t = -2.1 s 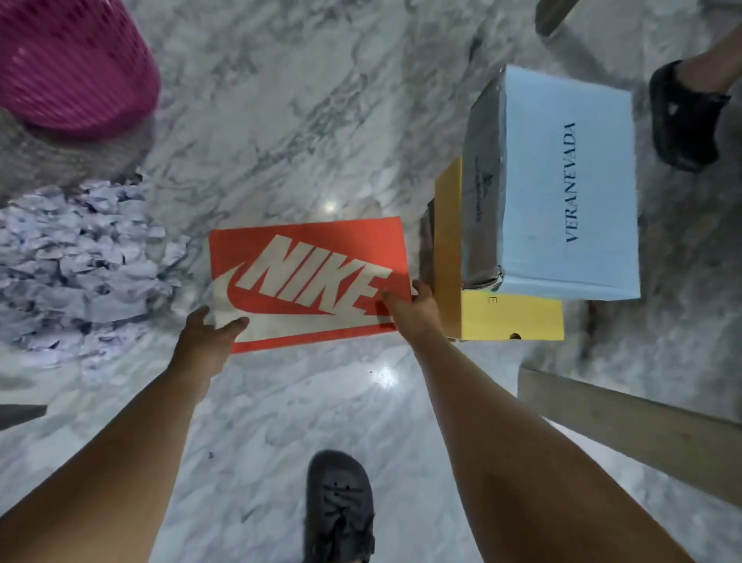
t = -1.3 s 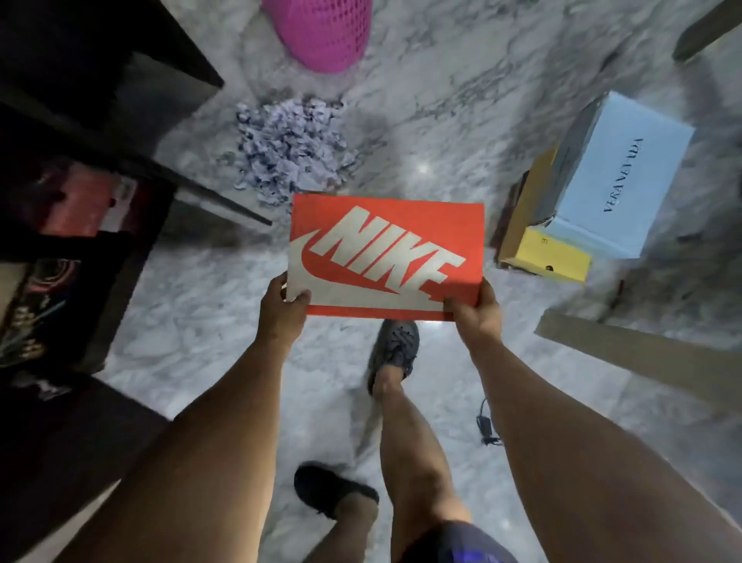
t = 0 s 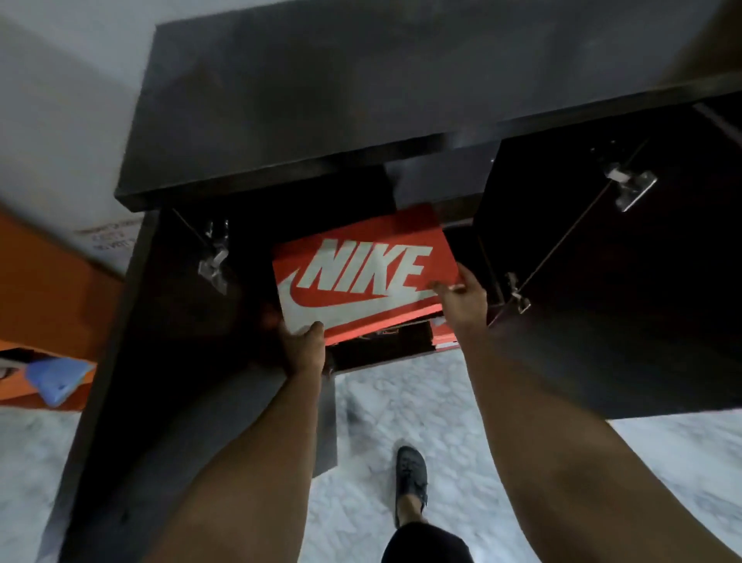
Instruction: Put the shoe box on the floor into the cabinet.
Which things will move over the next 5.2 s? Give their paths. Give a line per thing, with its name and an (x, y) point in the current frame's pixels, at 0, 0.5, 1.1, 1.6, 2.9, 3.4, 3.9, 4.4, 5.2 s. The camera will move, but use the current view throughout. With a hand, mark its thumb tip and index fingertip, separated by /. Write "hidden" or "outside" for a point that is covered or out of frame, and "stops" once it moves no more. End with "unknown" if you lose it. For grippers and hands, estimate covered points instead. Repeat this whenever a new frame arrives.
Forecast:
red Nike shoe box: (366, 274) (347, 219) (392, 282) stops
light blue Veranevada shoe box: hidden hidden outside outside outside outside (474, 404) (459, 277) (446, 251)
left hand: (321, 326)/(295, 314) (297, 257)/(269, 261) (390, 387)/(382, 372) outside outside outside (446, 449)/(443, 422) (443, 324)/(430, 305) (446, 343)/(434, 354)
right hand: (431, 283)/(451, 263) (398, 228)/(415, 224) (455, 382)/(477, 386) outside outside outside (486, 456)/(502, 444) (487, 324)/(501, 305) (514, 349)/(523, 352)

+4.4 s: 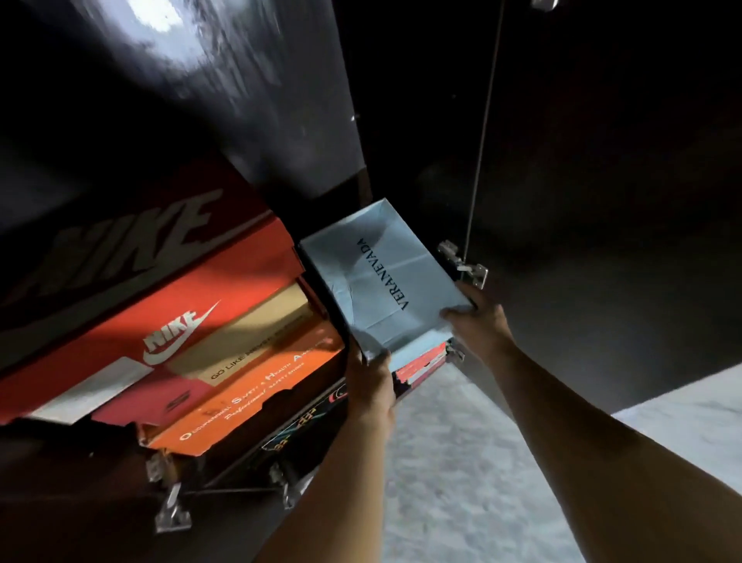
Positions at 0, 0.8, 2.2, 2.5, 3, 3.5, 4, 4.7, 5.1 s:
light blue Veranevada shoe box: (383, 279) (356, 257) stops
yellow Lace Lynelle shoe box: outside outside outside outside outside (459, 363) (466, 314) (352, 232) (344, 218)
left hand: (386, 352)/(358, 333) (405, 376)/(399, 400) outside outside outside (437, 478)/(403, 415) (479, 417)/(445, 357) (376, 292)/(372, 267) (467, 417)/(451, 414)
right hand: (446, 321)/(450, 287) (499, 339)/(512, 337) outside outside outside (549, 429)/(553, 414) (557, 363)/(562, 348) (406, 250)/(415, 223) (536, 342)/(522, 350)

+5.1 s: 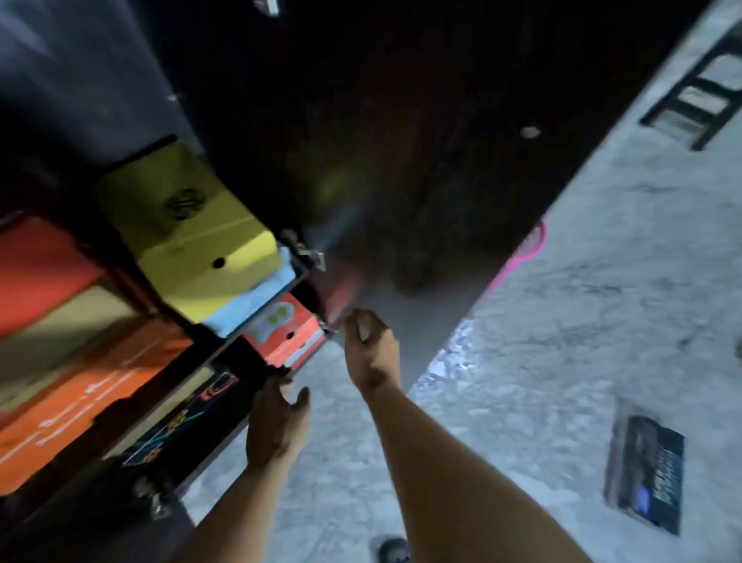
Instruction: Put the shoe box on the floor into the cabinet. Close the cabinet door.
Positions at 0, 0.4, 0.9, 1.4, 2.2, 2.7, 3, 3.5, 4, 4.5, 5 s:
black Skechers shoe box: (652, 471) (652, 471) (652, 471) (618, 473) outside (155, 327) (152, 213) (130, 170) (111, 219) stops
left hand: (305, 389)/(293, 389) (565, 472)/(551, 469) (648, 501)/(626, 480) (609, 502)/(617, 481) outside (150, 531)/(152, 435) (154, 288)/(117, 251) (136, 236)/(83, 202) outside unknown
right hand: (348, 315)/(344, 323) (633, 468)/(621, 470) (697, 511)/(715, 524) (630, 520)/(639, 497) outside (220, 448)/(261, 380) (220, 262)/(227, 215) (179, 188)/(194, 155) outside/(66, 294) unknown

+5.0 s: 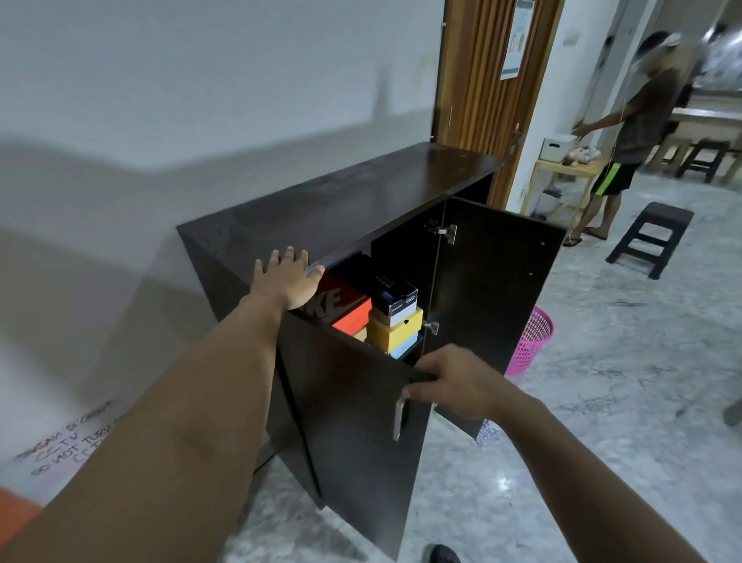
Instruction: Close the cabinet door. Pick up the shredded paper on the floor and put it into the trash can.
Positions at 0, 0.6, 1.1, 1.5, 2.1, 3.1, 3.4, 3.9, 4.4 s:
left dark cabinet door: (354, 424) (351, 370) (352, 357) (352, 357) (352, 357) (352, 357) (352, 357) hidden hidden
right dark cabinet door: (487, 296) (487, 296) (487, 296) (489, 297) (421, 298) (403, 272) (403, 272) (403, 272) hidden
shredded white paper: (490, 433) (490, 433) (490, 433) (490, 433) (490, 433) (490, 433) (490, 433) (490, 433) (478, 413)
left hand: (317, 265)/(302, 249) (322, 265)/(304, 248) (347, 245)/(322, 231) (394, 222)/(384, 209) (389, 220)/(385, 208) (494, 232)/(492, 220) (522, 290)/(516, 284) (499, 356)/(495, 352) (480, 405)/(481, 383)
right hand: (404, 390)/(412, 395) (393, 292)/(415, 276) (392, 270)/(390, 257) (531, 216)/(541, 219) (425, 262)/(417, 271) (485, 275)/(490, 271) (546, 295)/(547, 296) (533, 364)/(535, 366) (484, 402)/(497, 392)

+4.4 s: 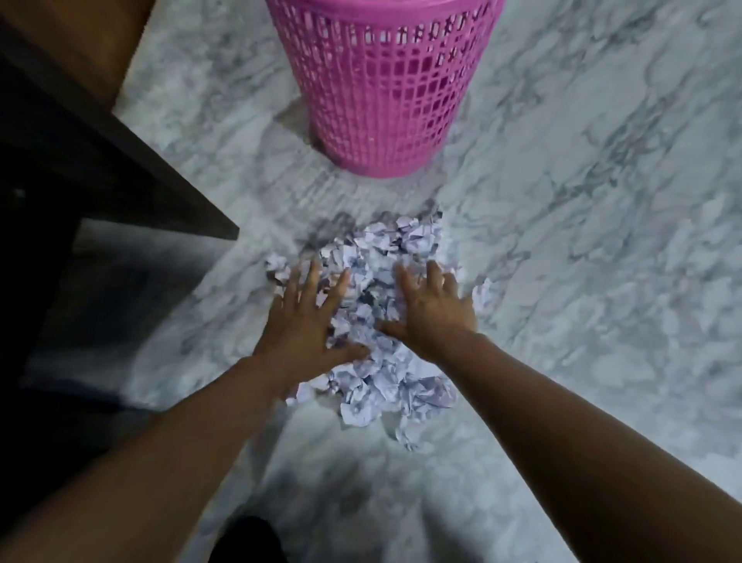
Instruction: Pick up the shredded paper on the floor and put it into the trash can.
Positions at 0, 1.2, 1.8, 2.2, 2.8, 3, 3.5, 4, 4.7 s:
shredded white paper: (373, 319) (398, 297) outside (395, 320) (395, 320) (380, 291) (395, 297) (432, 1) (408, 354)
left hand: (367, 348)/(344, 269) (396, 311)/(383, 296) outside outside (338, 295)/(309, 213) (376, 254)/(358, 190) (367, 248)/(373, 234) (324, 8)/outside outside
right hand: (377, 323)/(401, 261) (464, 297)/(476, 306) outside outside (394, 216)/(426, 172) (382, 236)/(391, 214) (421, 218)/(430, 224) outside outside

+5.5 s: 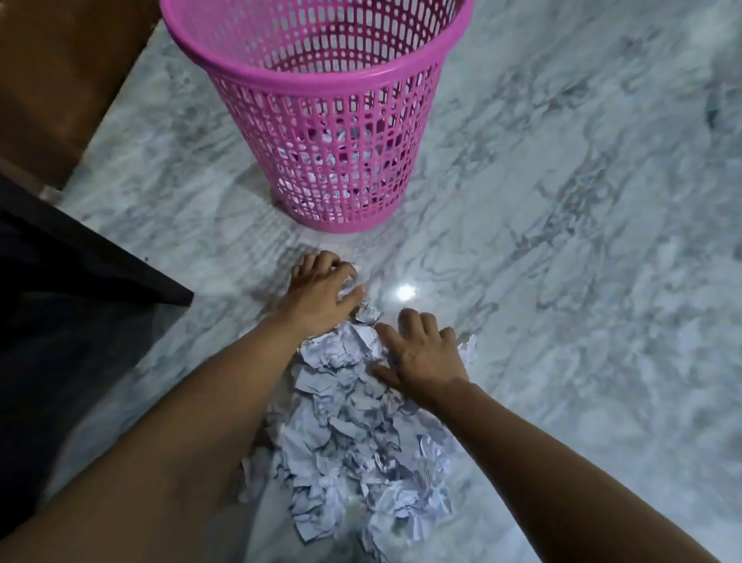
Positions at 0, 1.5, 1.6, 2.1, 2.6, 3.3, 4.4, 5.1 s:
shredded white paper: (359, 412) (359, 418) (359, 418) (359, 418) (383, 427) (401, 382) (401, 478) (403, 435)
left hand: (363, 293)/(351, 280) outside outside (284, 505)/(262, 368) (342, 450)/(353, 398) (350, 339)/(355, 335) (373, 382)/(367, 308) (370, 459)/(377, 417)
right hand: (368, 367)/(380, 322) outside outside (406, 404)/(406, 368) (391, 428)/(400, 384) (461, 312)/(461, 297) (444, 287)/(433, 276) (418, 469)/(414, 433)

